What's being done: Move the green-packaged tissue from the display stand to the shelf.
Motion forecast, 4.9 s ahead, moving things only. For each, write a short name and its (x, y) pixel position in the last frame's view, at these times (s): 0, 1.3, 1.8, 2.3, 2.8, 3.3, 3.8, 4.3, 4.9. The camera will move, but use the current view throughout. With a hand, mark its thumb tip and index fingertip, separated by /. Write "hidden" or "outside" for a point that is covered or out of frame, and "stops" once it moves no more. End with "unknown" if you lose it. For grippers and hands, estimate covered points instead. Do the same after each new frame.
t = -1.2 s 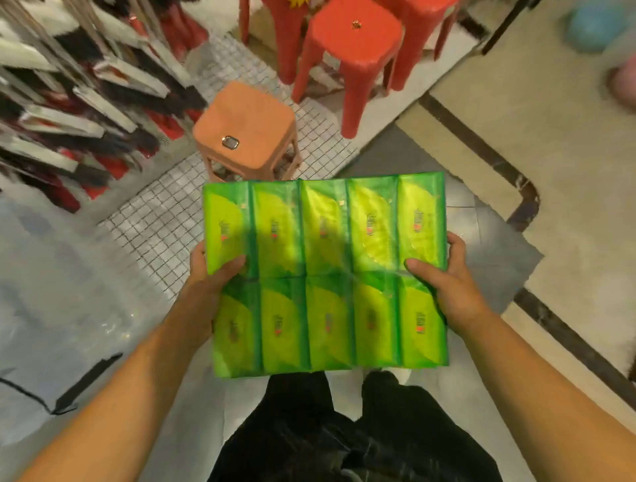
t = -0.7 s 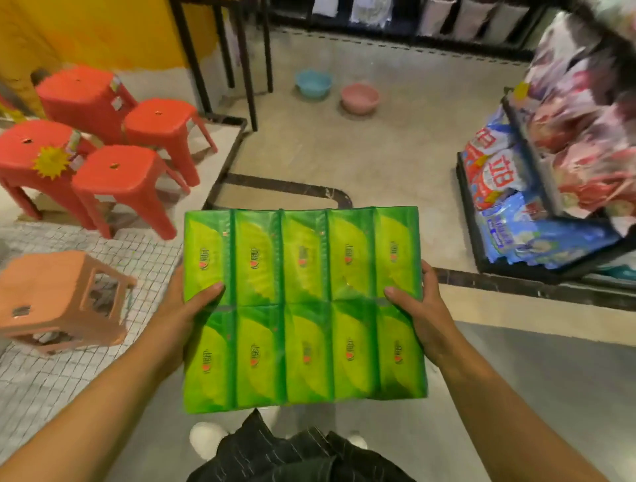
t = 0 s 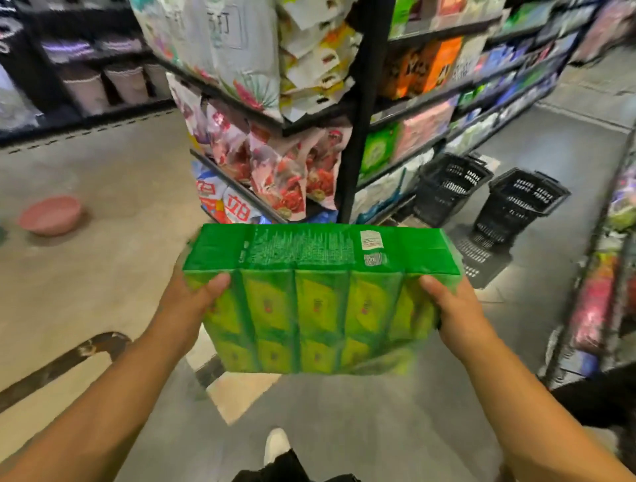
green tissue multipack: (321, 296) (470, 92) (447, 53) (432, 45) (418, 49) (407, 61) (392, 73) (380, 80) (371, 84)
left hand: (233, 274)/(222, 243) (439, 78)/(435, 64) (423, 55)/(420, 42) (414, 57)/(414, 42) (402, 60)/(393, 54) (395, 71)/(383, 64) (377, 80)/(359, 80) (378, 92)/(355, 84) (373, 93)/(349, 88)
right hand: (413, 276)/(421, 250) (508, 83)/(516, 72) (476, 52)/(475, 42) (449, 48)/(449, 29) (433, 47)/(431, 33) (423, 58)/(419, 48) (405, 66)/(403, 63) (393, 83)/(397, 73) (380, 83)/(385, 86)

